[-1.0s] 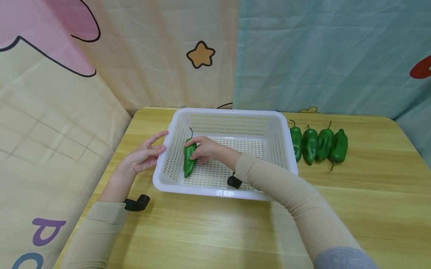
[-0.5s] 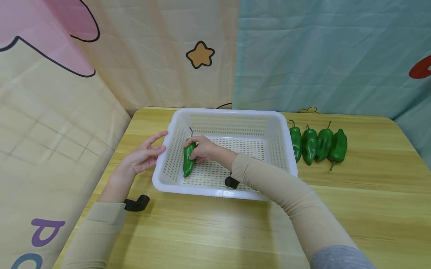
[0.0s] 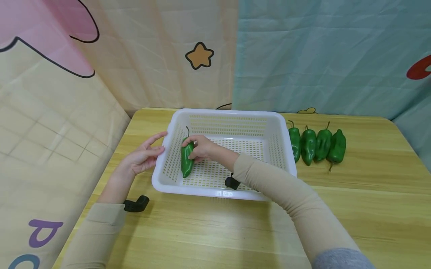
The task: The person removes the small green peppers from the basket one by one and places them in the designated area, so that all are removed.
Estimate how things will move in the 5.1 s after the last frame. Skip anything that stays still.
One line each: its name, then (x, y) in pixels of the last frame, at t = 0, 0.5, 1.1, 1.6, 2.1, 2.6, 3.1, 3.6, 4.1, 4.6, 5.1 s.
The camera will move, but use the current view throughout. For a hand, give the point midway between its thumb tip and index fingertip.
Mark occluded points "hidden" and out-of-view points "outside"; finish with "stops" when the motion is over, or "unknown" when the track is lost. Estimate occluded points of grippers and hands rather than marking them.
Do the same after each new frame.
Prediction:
green pepper: (187, 158) (187, 157) (189, 153) (196, 151) (205, 147) (215, 145) (227, 143) (243, 142) (253, 140) (269, 140) (281, 139)
right hand: (183, 154) (184, 153) (186, 148) (194, 147) (203, 142) (214, 139) (227, 137) (244, 136) (254, 134) (270, 134) (284, 134)

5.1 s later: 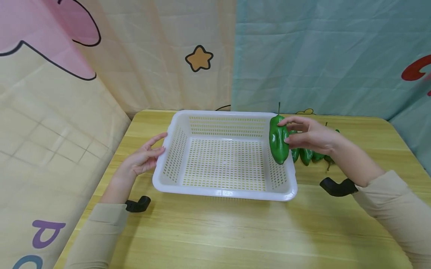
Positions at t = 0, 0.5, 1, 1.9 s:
green pepper: (279, 139) (294, 140) (310, 140) (339, 147)
right hand: (282, 134) (298, 134) (315, 134) (347, 142)

